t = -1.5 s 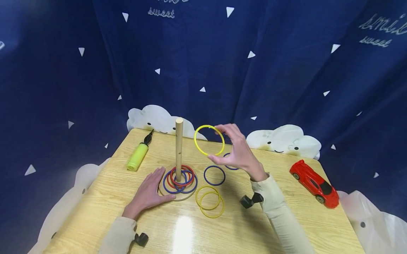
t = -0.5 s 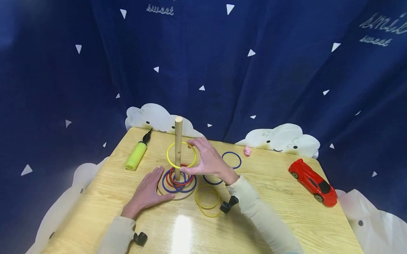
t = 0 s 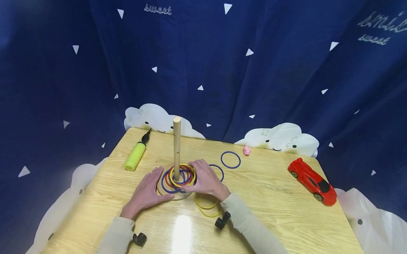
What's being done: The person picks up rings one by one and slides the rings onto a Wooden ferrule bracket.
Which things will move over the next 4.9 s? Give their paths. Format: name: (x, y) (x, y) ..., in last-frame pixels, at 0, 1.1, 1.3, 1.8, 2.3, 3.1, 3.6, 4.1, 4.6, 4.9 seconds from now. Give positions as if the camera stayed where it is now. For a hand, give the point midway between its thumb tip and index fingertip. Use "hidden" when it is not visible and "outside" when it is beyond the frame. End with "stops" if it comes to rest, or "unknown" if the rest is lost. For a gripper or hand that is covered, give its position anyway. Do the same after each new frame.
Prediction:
yellow plastic ring: (207, 198) (207, 197) (208, 196) (208, 196) (209, 191) (220, 133) (202, 117) (180, 136) (178, 170) (177, 176)
right hand: (187, 176) (208, 196) (209, 196) (210, 197) (211, 190) (220, 134) (203, 118) (182, 137) (179, 168) (178, 175)

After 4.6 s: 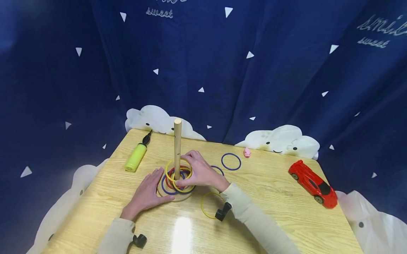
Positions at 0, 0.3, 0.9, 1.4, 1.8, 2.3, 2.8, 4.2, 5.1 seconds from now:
yellow plastic ring: (179, 171) (177, 177) (172, 177) stops
yellow plastic ring: (213, 205) (213, 205) (213, 205) (213, 205) (213, 205) (214, 207) (214, 207) (210, 141) (181, 150)
right hand: (180, 170) (178, 176) (199, 184) (215, 203) (216, 205) (216, 207) (217, 207) (214, 142) (186, 151)

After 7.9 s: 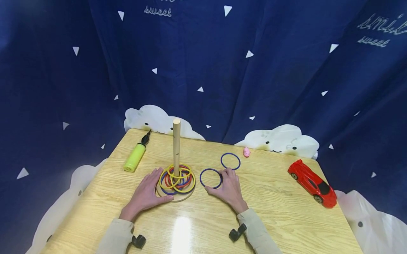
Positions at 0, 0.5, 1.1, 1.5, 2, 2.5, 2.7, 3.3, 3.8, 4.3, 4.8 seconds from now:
blue plastic ring: (211, 179) (212, 176) (211, 149) (201, 125) (181, 142) (182, 178) stops
right hand: (214, 181) (215, 177) (215, 152) (206, 129) (187, 145) (185, 178) (186, 181) (217, 170) (232, 168) (234, 166) (233, 164)

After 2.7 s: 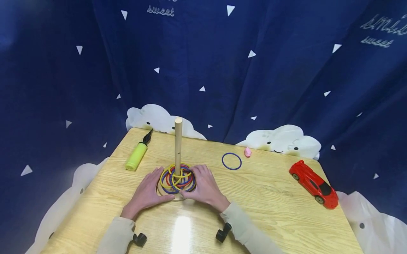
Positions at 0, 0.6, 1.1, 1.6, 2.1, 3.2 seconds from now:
right hand: (187, 180) (219, 170) (233, 168) (236, 165) (234, 163) (229, 158)

